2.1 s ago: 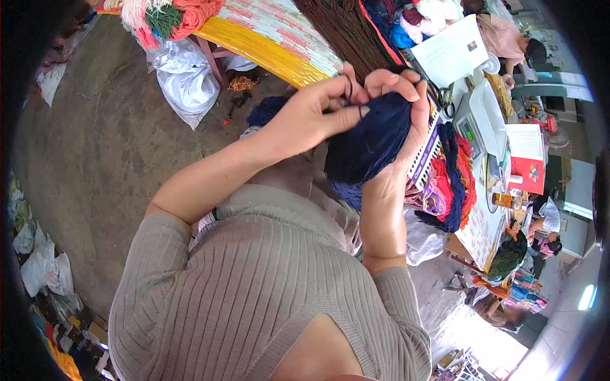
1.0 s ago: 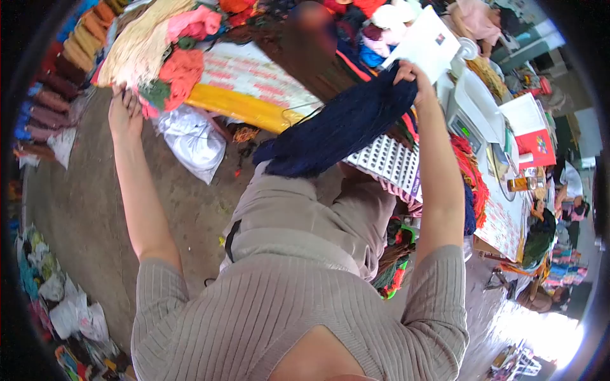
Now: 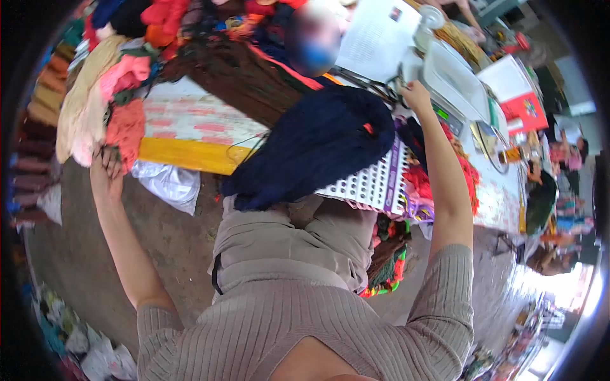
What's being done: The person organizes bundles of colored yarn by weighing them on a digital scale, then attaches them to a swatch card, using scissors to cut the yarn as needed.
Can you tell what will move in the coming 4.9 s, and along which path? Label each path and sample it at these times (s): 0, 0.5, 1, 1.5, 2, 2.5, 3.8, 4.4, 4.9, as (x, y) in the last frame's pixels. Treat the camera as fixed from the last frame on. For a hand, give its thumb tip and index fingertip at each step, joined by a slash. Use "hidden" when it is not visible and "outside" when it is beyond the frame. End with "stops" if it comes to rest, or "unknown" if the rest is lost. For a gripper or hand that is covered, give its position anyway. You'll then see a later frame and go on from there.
large navy yarn bundle: (315, 145) (315, 145) (315, 145) (315, 145) (315, 145) (315, 145) (315, 145) (318, 144) (324, 137)
black-handled scissors: (398, 84) (423, 100) (320, 151) (208, 204) (220, 197) (226, 196) (399, 78) (401, 83) (401, 83)
tangled navy tie strand: (111, 159) (96, 152) (110, 139) (131, 139) (136, 144) (142, 147) hidden hidden hidden
left hand: (97, 145)/(105, 140) (83, 144)/(88, 137) (88, 136)/(102, 112) (106, 134)/(132, 106) (111, 140)/(141, 109) (121, 140)/(153, 116) (150, 204)/(148, 197) (260, 149)/(269, 150) (367, 127)/(382, 143)
right hand: (398, 89)/(407, 87) (417, 95)/(417, 91) (307, 166)/(292, 163) (204, 234)/(196, 228) (217, 229)/(209, 219) (224, 226)/(218, 216) (397, 80)/(407, 79) (378, 128)/(389, 113) (401, 128)/(397, 104)

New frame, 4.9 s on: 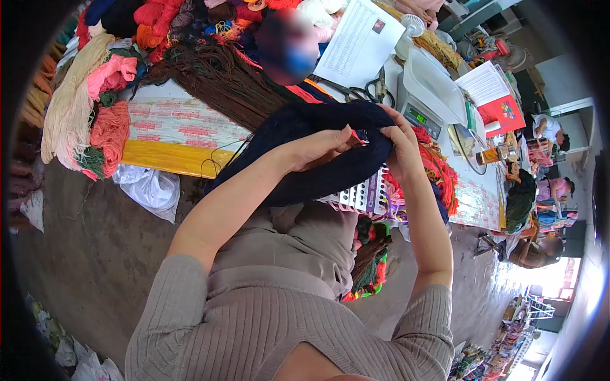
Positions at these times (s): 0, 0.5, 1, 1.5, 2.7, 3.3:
large navy yarn bundle: (310, 138) (154, 188) (187, 199) (218, 202) (220, 209) (210, 203)
small navy yarn bundle: (408, 160) (402, 148) (422, 169) (418, 176) (331, 194) (326, 194)
left hand: (350, 129)/(364, 145) (60, 253)/(71, 85) (207, 180)/(216, 167) (267, 201)/(277, 196) (275, 206)/(283, 196) (256, 194)/(269, 195)
right hand: (383, 130)/(378, 107) (401, 161)/(404, 150) (442, 168)/(443, 160) (439, 158)/(432, 160) (311, 202)/(310, 193) (335, 188)/(325, 186)

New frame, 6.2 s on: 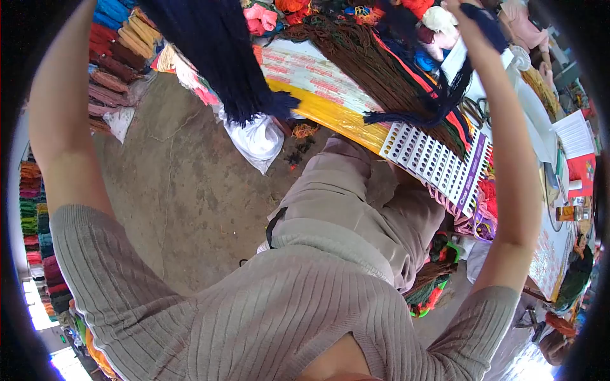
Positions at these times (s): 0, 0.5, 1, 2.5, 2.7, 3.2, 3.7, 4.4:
large navy yarn bundle: hidden hidden hidden (318, 62) (323, 63) (330, 62) (333, 60) (341, 56)
small navy yarn bundle: hidden hidden hidden (386, 72) (397, 71) (406, 76) (419, 79) (442, 78)

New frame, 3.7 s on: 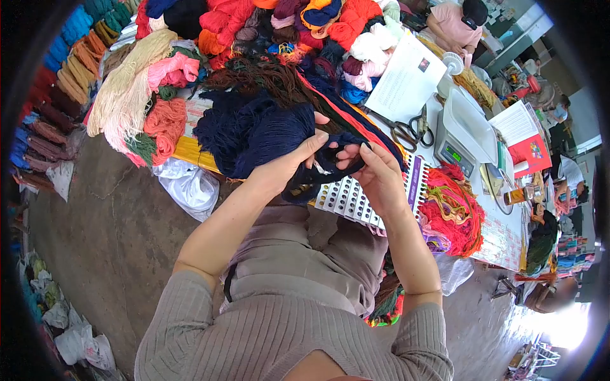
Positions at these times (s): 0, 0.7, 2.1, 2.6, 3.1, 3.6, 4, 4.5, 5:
large navy yarn bundle: (255, 135) (263, 133) (269, 126) (271, 140) (274, 134) (276, 135) (320, 115) (386, 126) (372, 125)
small navy yarn bundle: (348, 152) (371, 149) (373, 156) (481, 93) (520, 103) (481, 129) stops
left hand: (327, 138)/(324, 123) (330, 136)/(336, 116) (318, 113)/(332, 112) (258, 116)/(275, 113) (255, 117)/(272, 121) (255, 117)/(272, 121) (305, 79)/(338, 71) (450, 156)/(453, 169) (437, 150)/(444, 165)
right hand: (365, 147)/(349, 148) (405, 145)/(383, 140) (397, 139)/(389, 155) unknown

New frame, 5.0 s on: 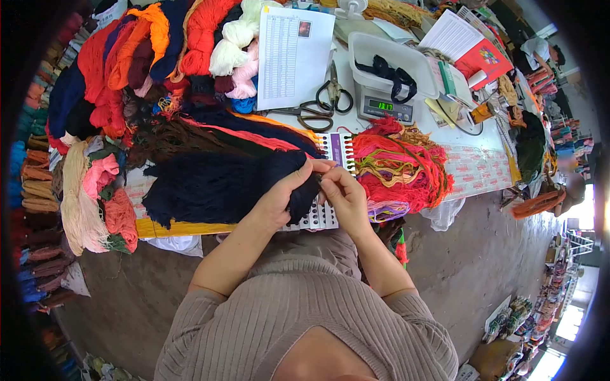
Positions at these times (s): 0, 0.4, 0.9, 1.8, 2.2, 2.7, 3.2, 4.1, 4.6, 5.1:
large navy yarn bundle: (221, 187) (219, 187) (224, 188) (164, 172) (193, 180) (207, 185) (191, 195) (215, 192) (201, 196) (201, 194)
thin bunch of navy yarn strands: hidden hidden (319, 176) (484, 180) (498, 78) (455, 53) hidden hidden hidden hidden
left hand: (307, 162)/(328, 169) (307, 160)/(326, 168) (298, 157)/(314, 167) (96, 176)/(97, 174) (133, 164)/(146, 180) (147, 182)/(178, 122) (213, 175)/(234, 187) (280, 161)/(301, 173) (266, 157)/(285, 165) (235, 179)/(255, 196)
right hand: (325, 181)/(323, 185) (324, 180)/(321, 179) (331, 184)/(327, 186) (524, 174)/(521, 172) unknown

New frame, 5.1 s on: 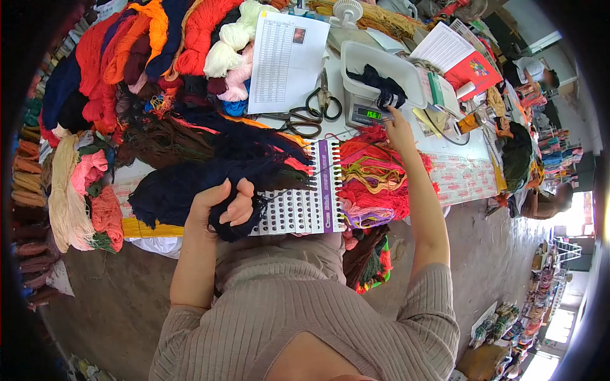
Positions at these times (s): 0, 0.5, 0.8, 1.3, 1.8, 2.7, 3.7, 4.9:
large navy yarn bundle: (191, 192) (190, 189) (184, 192) (185, 202) (190, 206) (206, 194) (120, 184) (139, 195)
small navy yarn bundle: (381, 86) (382, 86) (380, 84) (290, 162) (252, 146) (341, 153) (396, 171) (379, 81)
left hand: (225, 179)/(244, 196) (227, 183)/(245, 196) (210, 183)/(232, 180) (242, 180)/(245, 204) (251, 165)/(272, 177) (192, 158)/(197, 173) (45, 185)/(54, 137) (118, 181)/(142, 175)
right hand: (386, 118)/(389, 109) (376, 115)/(384, 105) (373, 116)/(377, 118) (313, 178)/(318, 187) (307, 191)/(307, 176) (414, 144)/(406, 152) (503, 133)/(496, 137) (390, 113)/(394, 113)

